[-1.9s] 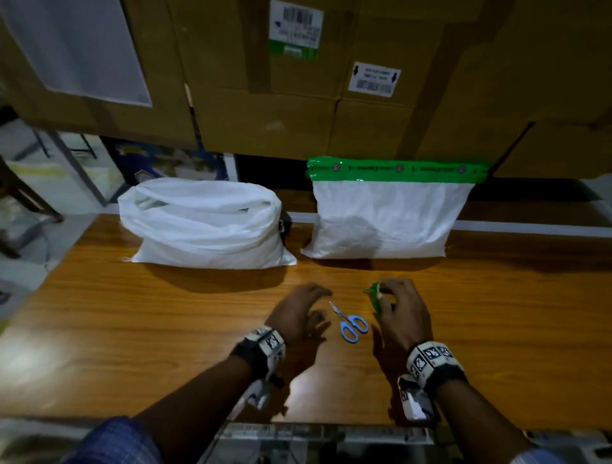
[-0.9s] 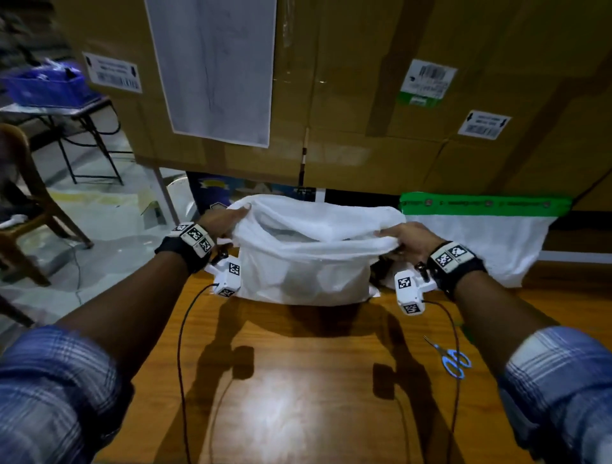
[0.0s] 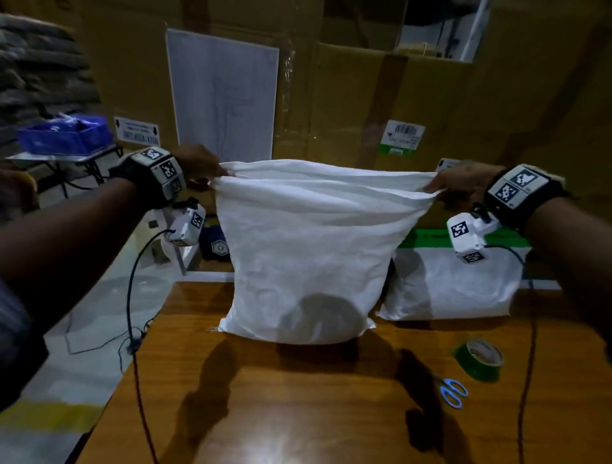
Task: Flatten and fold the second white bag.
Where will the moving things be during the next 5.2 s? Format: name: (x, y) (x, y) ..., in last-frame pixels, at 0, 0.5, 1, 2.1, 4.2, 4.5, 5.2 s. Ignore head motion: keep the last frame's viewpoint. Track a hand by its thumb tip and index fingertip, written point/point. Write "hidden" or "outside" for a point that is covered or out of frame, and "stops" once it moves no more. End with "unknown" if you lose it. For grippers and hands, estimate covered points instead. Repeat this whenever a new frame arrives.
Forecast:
plain white woven bag: (308, 251) (306, 244) (306, 239) (305, 235) (293, 274) (299, 343) (303, 322)
left hand: (225, 174)/(220, 178) (211, 148)/(210, 146) (201, 122)/(205, 125) (199, 115)/(201, 118) unknown
right hand: (425, 193)/(431, 193) (428, 168)/(446, 176) (430, 163)/(430, 169) (444, 151)/(435, 155) (394, 253)/(404, 273) (352, 370)/(346, 370) (331, 339)/(334, 341)

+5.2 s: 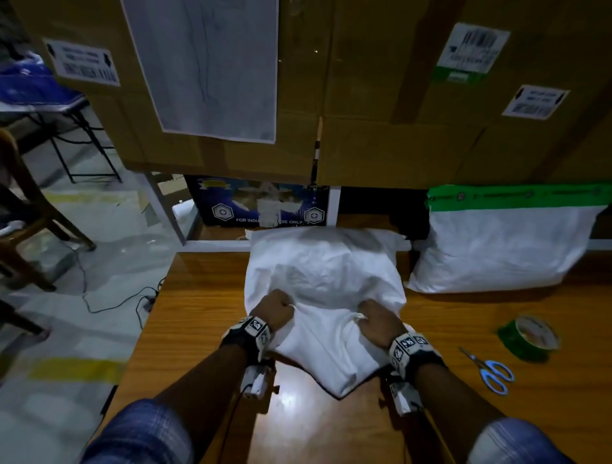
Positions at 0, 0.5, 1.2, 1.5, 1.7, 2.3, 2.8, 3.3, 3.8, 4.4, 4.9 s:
plain white woven bag: (325, 301) (329, 348) (329, 362) (329, 360) (329, 363) (326, 353) (329, 328) (330, 332) (329, 336) (329, 343) (324, 331)
left hand: (286, 311)/(287, 312) (228, 421)/(244, 415) outside/(234, 456) outside outside (325, 339)/(314, 302) (331, 324)/(314, 283) (315, 356)/(295, 317) (313, 377)/(307, 330) (301, 392)/(303, 383) (316, 325)/(311, 293)
right hand: (358, 321)/(360, 320) (438, 462)/(417, 449) outside outside outside (337, 336)/(350, 304) (338, 309)/(350, 284) (325, 353)/(334, 323) (366, 381)/(360, 360) (348, 393)/(347, 381) (314, 332)/(326, 303)

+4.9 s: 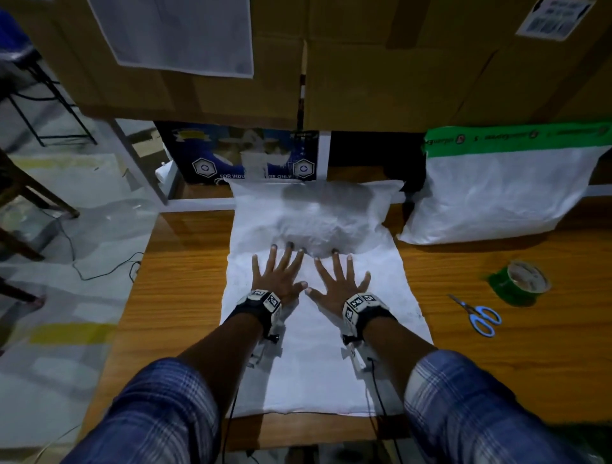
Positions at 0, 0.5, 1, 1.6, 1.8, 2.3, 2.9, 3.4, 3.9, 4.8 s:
plain white woven bag: (316, 287) (322, 289) (320, 286) (321, 292) (322, 294) (321, 298) (319, 301) (321, 301) (321, 297) (320, 290)
left hand: (307, 281)/(301, 250) (315, 289)/(300, 252) (298, 309)/(285, 279) (319, 345)/(300, 297) (306, 376)/(291, 322) (304, 381)/(289, 326) (302, 413)/(298, 366) (235, 421)/(238, 405) (217, 420)/(222, 409) (309, 305)/(299, 269)
right hand: (305, 288)/(317, 259) (344, 281)/(361, 256) (294, 316)/(305, 283) (315, 327)/(319, 293) (314, 361)/(315, 326) (371, 370)/(374, 328) (384, 405)/(382, 359) (431, 419)/(419, 397) (441, 398)/(435, 396) (309, 303)/(309, 274)

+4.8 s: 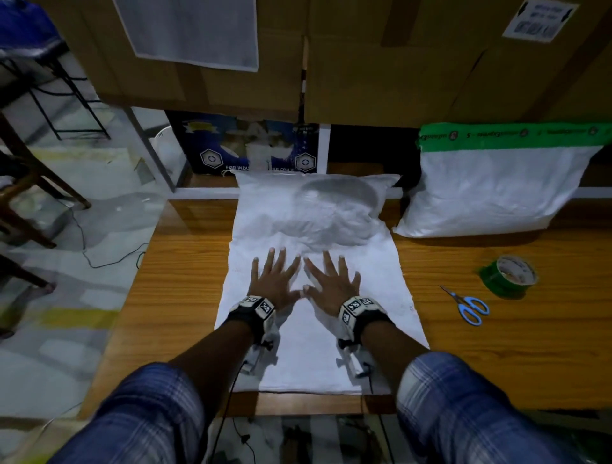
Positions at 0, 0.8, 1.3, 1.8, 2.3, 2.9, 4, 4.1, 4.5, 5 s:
left hand: (304, 289)/(296, 255) (309, 308)/(298, 269) (281, 341)/(271, 299) (215, 416)/(224, 389) (219, 385)/(217, 394) (215, 394)/(224, 385) (229, 371)/(228, 375) (229, 375)/(229, 376) (230, 392)/(232, 386) (216, 371)/(223, 374)
right hand: (305, 286)/(305, 260) (316, 307)/(326, 275) (369, 335)/(380, 298) (428, 397)/(415, 383) (426, 373)/(421, 373) (436, 378)/(424, 379) unknown

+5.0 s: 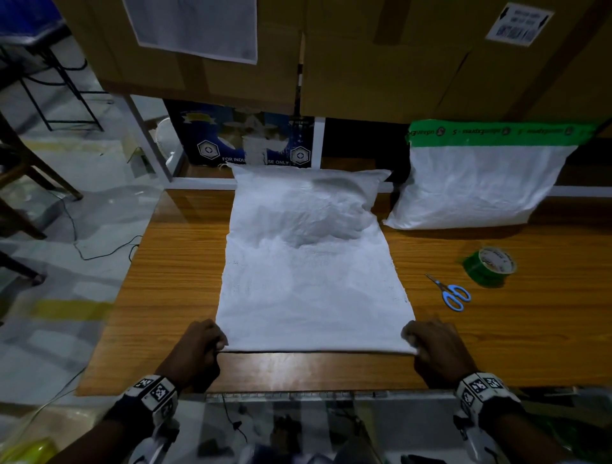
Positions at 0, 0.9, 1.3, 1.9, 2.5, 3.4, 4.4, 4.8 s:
plain white woven bag: (311, 260) (311, 259) (311, 258) (311, 256) (311, 253) (310, 250) stops
left hand: (211, 351)/(218, 354) (214, 358)/(226, 347) (219, 355)/(225, 350) (216, 361)/(221, 355) (225, 343)/(230, 341) (232, 338)/(233, 331) (230, 332)/(235, 324) (239, 318)/(238, 325)
right hand: (424, 351)/(409, 341) (417, 355)/(405, 348) (409, 356)/(405, 351) (408, 351)/(399, 343) (404, 334)/(398, 333) (401, 333)/(398, 333) (396, 326)/(391, 321) (403, 320)/(389, 309)

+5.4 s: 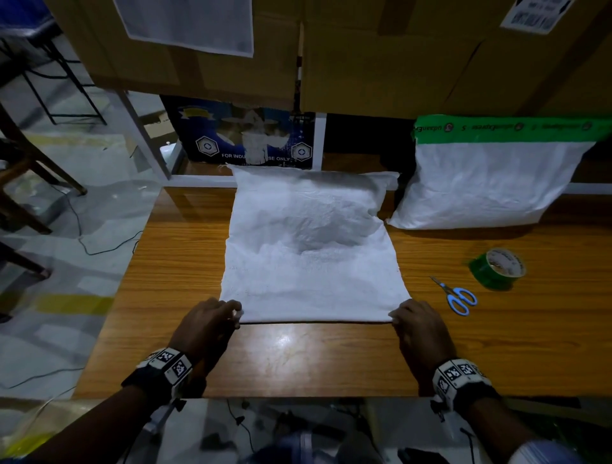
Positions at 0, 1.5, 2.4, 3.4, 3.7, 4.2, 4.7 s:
plain white woven bag: (312, 247) (312, 244) (311, 240) (312, 238) (312, 238) (311, 237) (311, 233)
left hand: (233, 329)/(238, 319) (286, 329)/(289, 299) (248, 306)/(261, 296) (301, 314)/(303, 288) (297, 314)/(301, 287) (261, 307)/(278, 287) (248, 291)/(262, 281)
right hand: (399, 326)/(392, 322) (330, 323)/(327, 296) (393, 302)/(386, 301) (307, 307)/(305, 281) (311, 309)/(312, 282) (386, 307)/(376, 289) (398, 287)/(387, 282)

